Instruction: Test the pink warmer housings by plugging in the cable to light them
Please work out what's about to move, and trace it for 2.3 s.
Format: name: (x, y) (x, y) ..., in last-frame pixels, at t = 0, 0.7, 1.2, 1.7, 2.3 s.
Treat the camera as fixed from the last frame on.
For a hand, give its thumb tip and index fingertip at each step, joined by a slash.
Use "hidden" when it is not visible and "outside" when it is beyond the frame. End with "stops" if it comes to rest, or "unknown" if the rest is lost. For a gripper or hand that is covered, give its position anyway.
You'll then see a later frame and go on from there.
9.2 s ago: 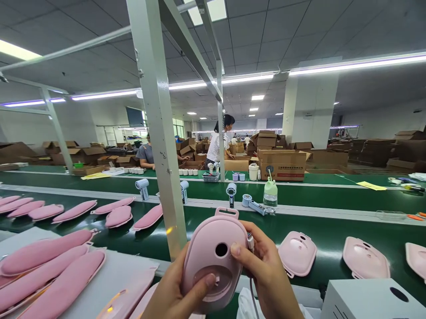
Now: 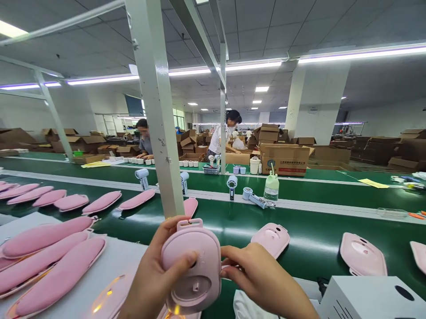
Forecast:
pink warmer housing: (192, 268) (197, 249) (197, 253) (197, 258) (207, 258)
white charging cable: (224, 267) (224, 254) (221, 269) (237, 239) (242, 230)
right hand: (224, 271)/(212, 269) (219, 257)/(216, 270) (226, 264)/(219, 278) (217, 244)/(214, 226) (223, 232)/(220, 218)

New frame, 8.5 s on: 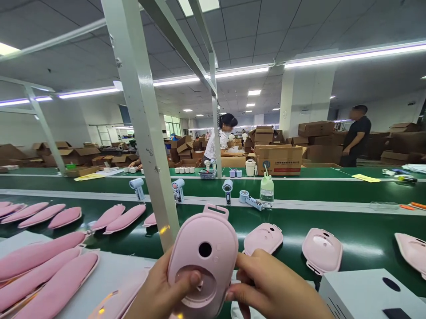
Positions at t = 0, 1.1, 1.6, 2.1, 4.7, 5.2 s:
pink warmer housing: (202, 264) (169, 259) (175, 260) (184, 262) hidden hidden
white charging cable: (234, 285) hidden (237, 234) (235, 246) (281, 215) (271, 214)
left hand: (203, 264)/(198, 245) (180, 250)/(179, 235) unknown
right hand: (226, 294)/(224, 292) (197, 271)/(192, 285) (239, 238)/(229, 236) (212, 251)/(213, 231) (279, 213)/(263, 218) (270, 215)/(254, 223)

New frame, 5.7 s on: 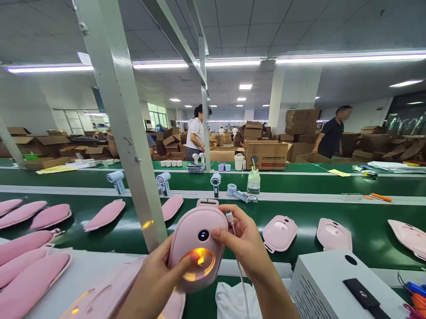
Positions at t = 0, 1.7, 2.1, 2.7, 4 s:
pink warmer housing: (198, 248) (255, 224) (254, 232) stops
pink warmer housing: (172, 207) (213, 188) (184, 228) (197, 237) (182, 242)
white charging cable: (230, 219) (266, 216) (256, 212) (247, 215) (215, 252)
left hand: (198, 239)/(193, 228) (213, 186)/(217, 184) (174, 219)/(172, 207) (188, 244)/(183, 222) (185, 235)/(183, 222)
right hand: (210, 230)/(215, 212) (260, 209)/(261, 208) (254, 202)/(250, 205) (231, 207)/(233, 208) (211, 256)/(206, 245)

